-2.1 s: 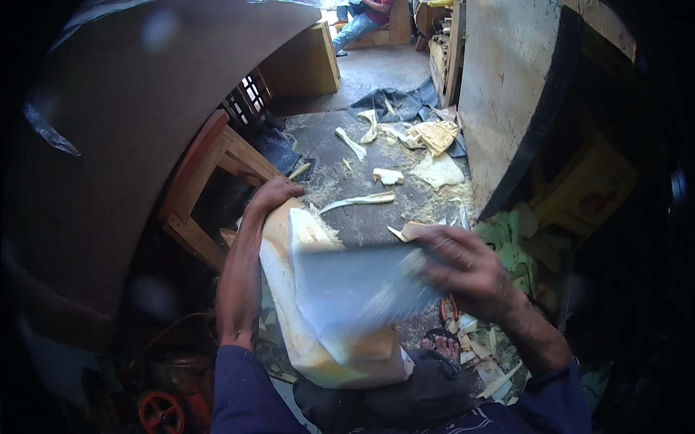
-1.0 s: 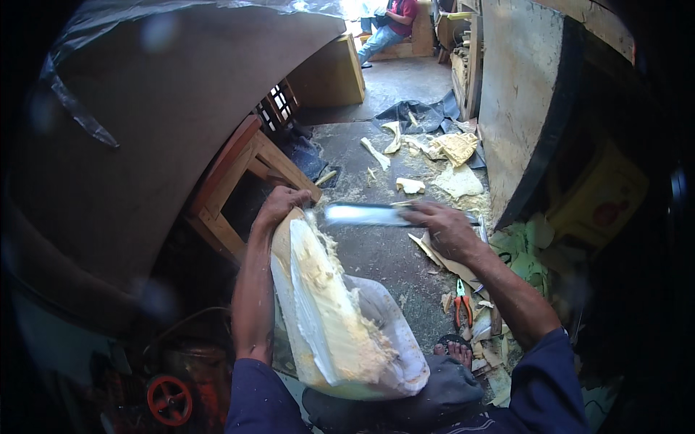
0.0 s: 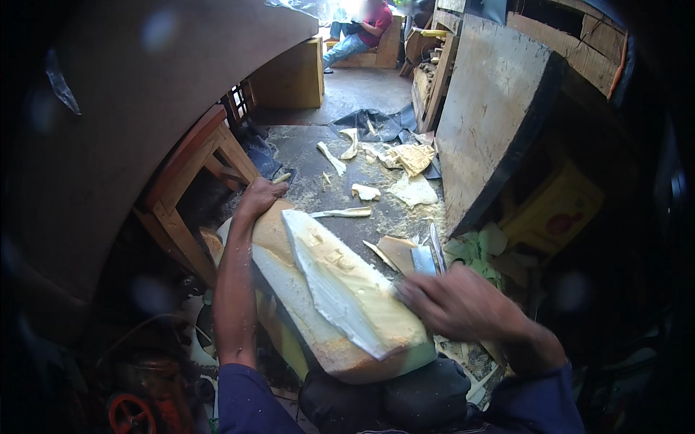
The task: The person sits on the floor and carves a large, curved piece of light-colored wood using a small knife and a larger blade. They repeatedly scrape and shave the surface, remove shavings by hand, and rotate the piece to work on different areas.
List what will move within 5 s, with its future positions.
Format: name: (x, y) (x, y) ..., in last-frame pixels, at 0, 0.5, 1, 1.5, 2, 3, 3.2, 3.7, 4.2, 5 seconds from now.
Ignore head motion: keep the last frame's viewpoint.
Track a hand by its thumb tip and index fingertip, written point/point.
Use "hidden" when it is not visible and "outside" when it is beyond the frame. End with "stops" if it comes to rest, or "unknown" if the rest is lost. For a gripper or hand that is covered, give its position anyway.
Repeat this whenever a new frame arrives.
large curved pale carving block: (326, 293) (332, 284) (391, 221) (316, 322) (320, 332) (312, 328) (312, 330) (307, 328) (307, 331) (306, 338)
wide metal scraper blade: (424, 261) (424, 261) (424, 261) (458, 242) (345, 265) (347, 250) (357, 240) (343, 244) (316, 263) (302, 276)
left hand: (289, 183)/(277, 199) (282, 177)/(268, 200) (344, 139)/(310, 181) (276, 292)/(272, 321) (282, 307)/(296, 328) (266, 314)/(283, 333) (264, 313)/(281, 333) (262, 316)/(278, 336) (268, 318)/(280, 330) (265, 325)/(272, 335)
right hand: (398, 294)/(417, 305) (476, 338)/(482, 329) (435, 309)/(442, 297) (423, 290)/(429, 266) (346, 292)/(345, 277) (347, 289)/(346, 274) (342, 292)/(341, 277) (343, 295)/(339, 279) (336, 303)/(326, 289) (344, 294)/(337, 279)

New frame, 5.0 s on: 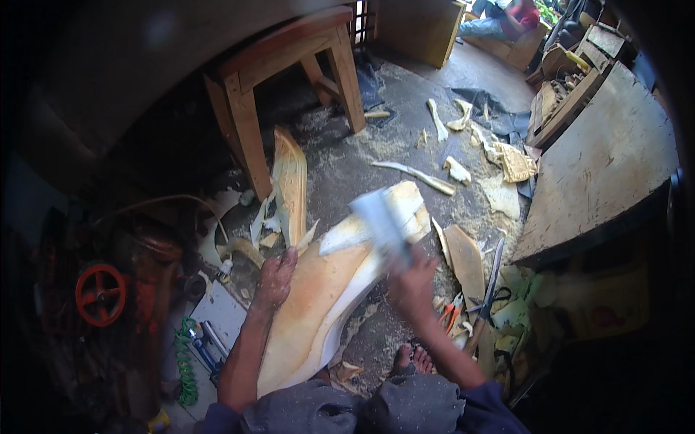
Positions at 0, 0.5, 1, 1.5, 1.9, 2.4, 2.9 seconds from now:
large curved pale carving block: (328, 288) (325, 290) (324, 284) (325, 278) (322, 280) (316, 279) (320, 269)
wide metal scraper blade: (383, 228) (347, 257) (355, 244) (381, 220) (368, 228) (341, 259) (322, 271)
left hand: (293, 254)/(295, 267) (288, 246)/(298, 269) (287, 249)/(290, 263) (283, 247)/(291, 266) (276, 248)/(283, 265) (267, 254)/(267, 248) (268, 248)/(273, 263)
right hand: (392, 262)/(394, 243) (410, 236)/(413, 222) (398, 251)/(400, 231) (396, 250)/(400, 231) (383, 260)/(381, 241) (373, 268)/(372, 245) (372, 267)/(374, 245)

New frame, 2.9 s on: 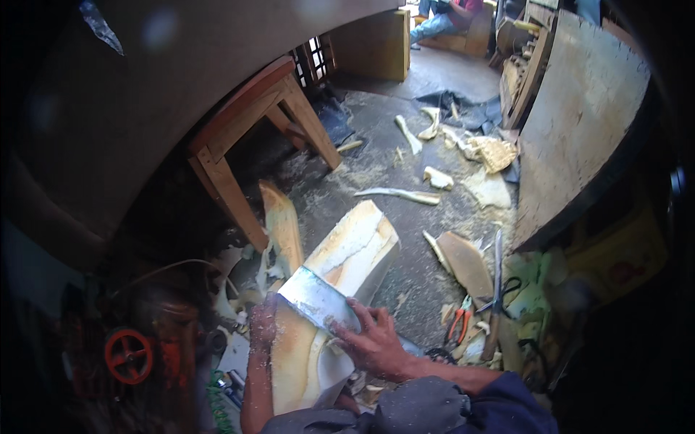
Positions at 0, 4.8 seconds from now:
wide metal scraper blade: (326, 306) (421, 217)
left hand: (274, 294)/(282, 307) (264, 297)/(267, 304)
right hand: (372, 292)/(368, 272) (422, 233)/(432, 214)

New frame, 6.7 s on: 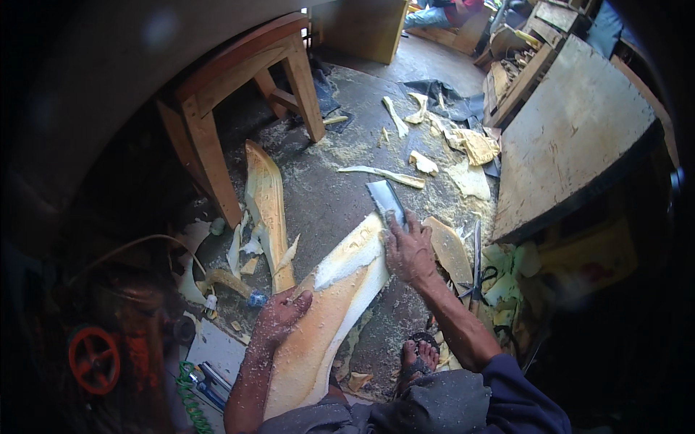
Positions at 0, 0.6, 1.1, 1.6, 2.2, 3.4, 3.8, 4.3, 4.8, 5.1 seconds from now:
large curved pale carving block: (326, 312) (329, 301) (330, 300) (328, 296) (323, 299) (324, 295) (322, 291) (319, 294) (306, 297) (296, 305)
wide metal scraper blade: (389, 206) (349, 233) (354, 225) (364, 213) (332, 255) (361, 203) (341, 217) (329, 228) (348, 200) (376, 180)
left hand: (309, 294)/(305, 293) (299, 296)/(300, 295) (299, 295)/(304, 293) (297, 298)/(298, 295) (289, 300)/(294, 298) (290, 301)/(294, 293) (287, 303)/(292, 296) (279, 300)/(286, 295) (245, 305)/(256, 299) (208, 329)/(221, 325)
right hand: (382, 246)/(385, 221) (380, 244)/(378, 224) (368, 257)/(361, 234) (385, 228)/(384, 211) (363, 250)/(362, 226) (359, 246)/(357, 226) (363, 239)/(365, 217) (359, 241)/(366, 222) (368, 227)/(361, 208) (384, 222)/(373, 202)

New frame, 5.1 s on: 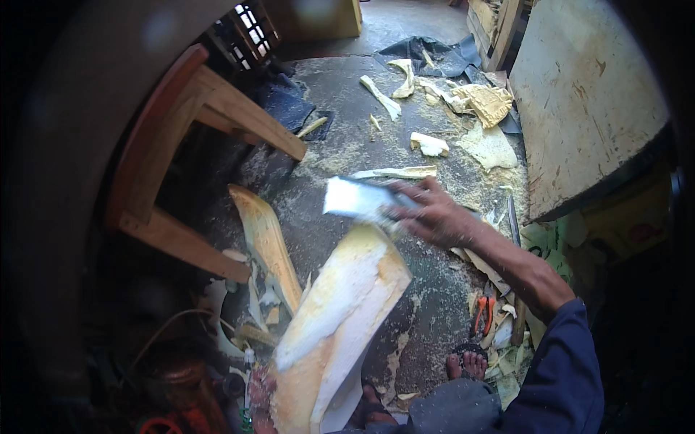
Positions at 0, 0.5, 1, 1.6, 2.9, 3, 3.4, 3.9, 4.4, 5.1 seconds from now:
large curved pale carving block: (335, 331) (341, 345) (333, 358) (340, 346) (340, 350) (343, 333) (343, 330) (343, 337) (342, 350) (356, 322)
wide metal scraper blade: (369, 202) (369, 225) (316, 264) (352, 229) (349, 269) (373, 212) (365, 211) (370, 245) (345, 270) (398, 175)
left hand: (255, 376)/(267, 369) (252, 388)/(264, 380) (252, 384)/(263, 377) (253, 381)/(262, 374) (259, 385)/(266, 378) (259, 386)/(266, 379) (263, 391)/(268, 384) (263, 393)/(264, 386) (268, 392)/(269, 387) (273, 386)/(279, 382)
right hand: (393, 249)/(371, 233) (398, 241)/(377, 225) (385, 246)/(358, 235) (398, 252)/(375, 233) (389, 247)/(369, 235) (392, 249)/(372, 236) (393, 240)/(376, 228) (400, 262)/(380, 249) (371, 247)/(350, 242) (394, 174)/(396, 161)

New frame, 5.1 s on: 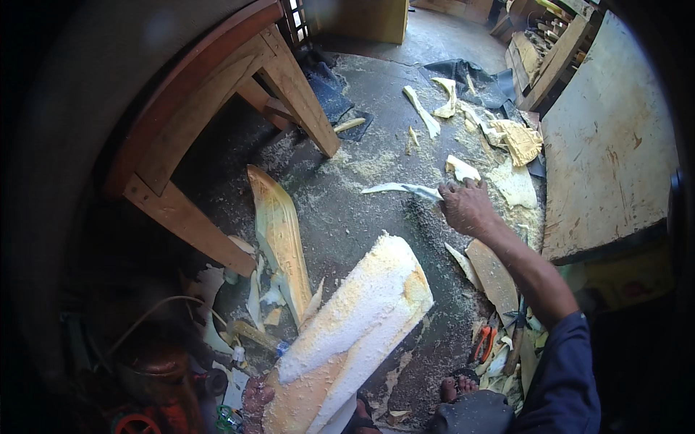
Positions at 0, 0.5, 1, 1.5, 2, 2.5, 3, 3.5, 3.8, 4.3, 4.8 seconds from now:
large curved pale carving block: (350, 331) (351, 331) (349, 331) (331, 424) (337, 342) (343, 383) (355, 384) (362, 381) (361, 380) (364, 371) (360, 370)
wide metal scraper blade: (426, 193) (441, 252) (442, 259) (442, 259) (435, 235) (422, 233) (407, 227) (377, 269) (368, 302) (381, 273) (398, 261)
thin pointed pale offcut: (464, 266) (464, 266) (275, 382) outside (390, 370) (462, 305) stops
left hand: (255, 385)/(262, 382) (271, 373)/(280, 368) (267, 361)/(271, 352) (411, 313)/(414, 278) (298, 428)/(267, 395) (324, 424)/(309, 395) (338, 426)/(320, 402) (352, 426)/(334, 402) (351, 424)/(333, 399) (349, 426)/(331, 399) (341, 424)/(323, 396)
right hand: (433, 195)/(435, 182) (409, 240)/(402, 231) (311, 407)/(309, 392) outside/(257, 417) (430, 277)/(445, 248) (445, 264)/(443, 237) (412, 258)/(418, 239) (402, 292)/(400, 268) (401, 323)/(401, 296) (392, 331)/(391, 307) (367, 338)/(367, 309)

